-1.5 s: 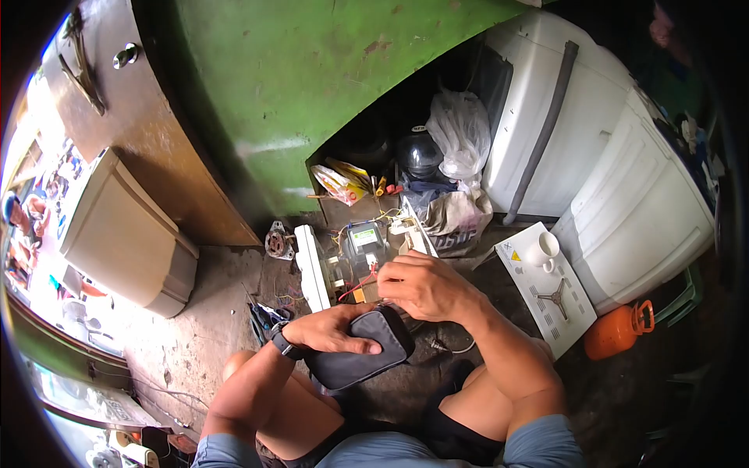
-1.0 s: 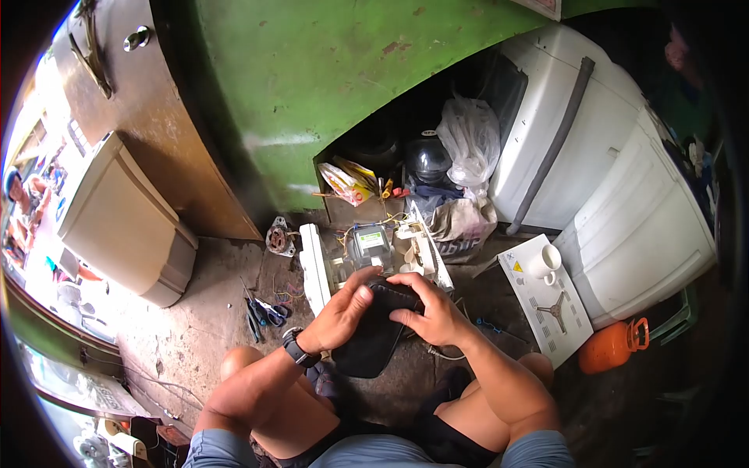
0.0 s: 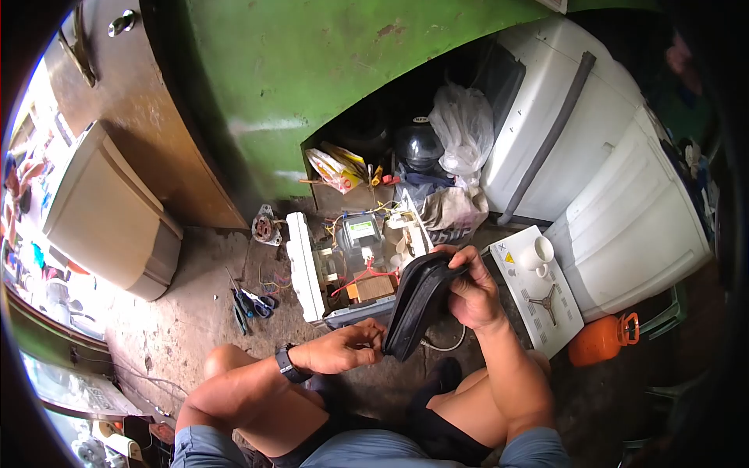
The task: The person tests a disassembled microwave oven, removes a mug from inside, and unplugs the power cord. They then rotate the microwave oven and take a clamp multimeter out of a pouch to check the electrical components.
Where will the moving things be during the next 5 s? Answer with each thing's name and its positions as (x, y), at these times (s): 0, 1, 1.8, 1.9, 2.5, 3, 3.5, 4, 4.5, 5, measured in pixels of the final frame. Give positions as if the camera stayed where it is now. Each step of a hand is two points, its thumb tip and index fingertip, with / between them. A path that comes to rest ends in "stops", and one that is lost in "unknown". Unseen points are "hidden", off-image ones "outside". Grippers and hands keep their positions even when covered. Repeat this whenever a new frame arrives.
black zippered pouch: (417, 304) (397, 300) (397, 325) (399, 334) (397, 358) (389, 369) (424, 367) (423, 394) (423, 376) (487, 359)
red and black clamp multimeter with leads: hidden (403, 288) (427, 319) (441, 315) (513, 249) (550, 231) (487, 300) (444, 340) (423, 315) (418, 303)
left hand: (377, 354)/(379, 353) (386, 328)/(394, 302) (396, 341)/(396, 304) (394, 346)/(398, 313) (390, 330)/(395, 354) (392, 348)/(402, 358) (423, 349)/(427, 303) (432, 353)/(430, 345) (419, 318)/(413, 330) (411, 310)/(416, 317)
right hand: (450, 280)/(454, 264) (463, 266)/(447, 271) (445, 328)/(439, 291) (453, 324)/(448, 290) (548, 245)/(545, 232) (578, 242)/(570, 231) (491, 300)/(502, 282) (448, 341)/(458, 301) (473, 409)/(465, 368) (529, 372)/(529, 350)

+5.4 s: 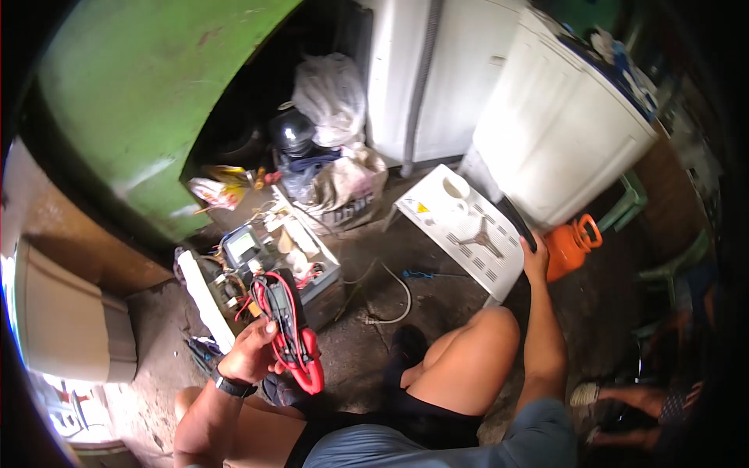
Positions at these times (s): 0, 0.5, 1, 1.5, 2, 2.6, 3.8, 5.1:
black zippered pouch: (517, 225) (495, 234) (478, 241) stops
red and black clamp multimeter with leads: (287, 328) (246, 313) (248, 281) (259, 313) (258, 305) (273, 311) (215, 265) (251, 302)
left hand: (266, 322)/(295, 331) (231, 308)/(255, 312) (237, 285)/(257, 283) (184, 278)/(262, 294) (238, 294)/(271, 288) (243, 288)/(292, 301) (201, 262)/(231, 259) (237, 308)/(256, 286)
right hand: (520, 240)/(527, 230) (491, 236)/(498, 218) (271, 314)/(275, 278) (282, 300)/(277, 279) (306, 284)/(282, 260) (302, 270)/(286, 255) (325, 345)/(319, 339) (426, 156)/(418, 156)

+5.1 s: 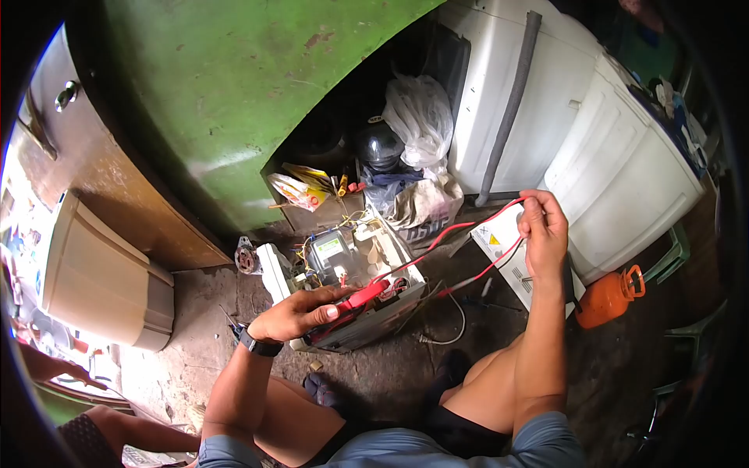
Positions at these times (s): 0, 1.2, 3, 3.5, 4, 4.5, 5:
red and black clamp multimeter with leads: (349, 307) (273, 254) (292, 250) (301, 280) (318, 330) (297, 297) (356, 325)
left hand: (338, 311)/(351, 292) (277, 246)/(284, 246) (293, 261)/(282, 238) unknown
right hand: (528, 199)/(520, 197) (566, 250)/(555, 241) (505, 284)/(484, 266) unknown

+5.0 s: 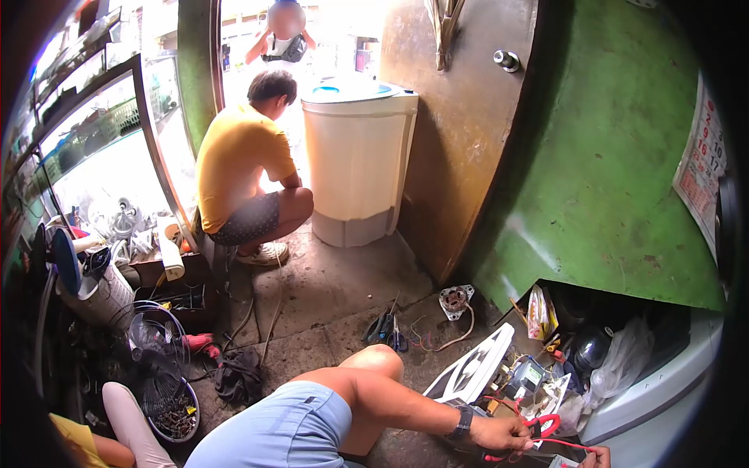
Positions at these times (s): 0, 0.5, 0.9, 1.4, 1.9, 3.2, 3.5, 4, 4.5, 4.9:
red and black clamp multimeter with leads: (527, 431) (532, 416) (536, 368) (531, 410) (534, 359) (519, 347) (528, 353) (525, 358) (532, 361) (532, 361)
left hand: (534, 443)/(514, 452) (522, 441)/(518, 439) (539, 382)/(549, 347) (529, 422)/(541, 401) (539, 370)/(541, 358) (528, 349)/(533, 332) (534, 360)/(544, 343) (530, 362)/(537, 350) (538, 448)/(565, 436) outside

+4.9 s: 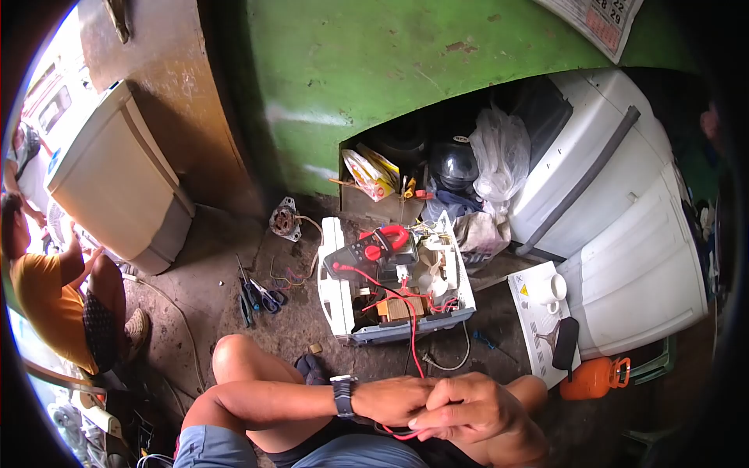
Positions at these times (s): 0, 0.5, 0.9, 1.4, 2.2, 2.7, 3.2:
red and black clamp multimeter with leads: (367, 250) (367, 250) (373, 249) (378, 266) (389, 272) (392, 275) (410, 292)
left hand: (432, 425)/(443, 410) (406, 354)/(417, 332) (331, 281)/(356, 264) (361, 315)/(377, 296) (374, 333)/(384, 310) (369, 333)/(384, 312) (387, 350)/(403, 331)
right hand: (422, 441)/(418, 425) (428, 344)/(424, 332) (437, 319)/(434, 316) (412, 328)/(426, 306) (399, 340)/(409, 332) (386, 372)/(389, 350) (419, 331)/(433, 307)

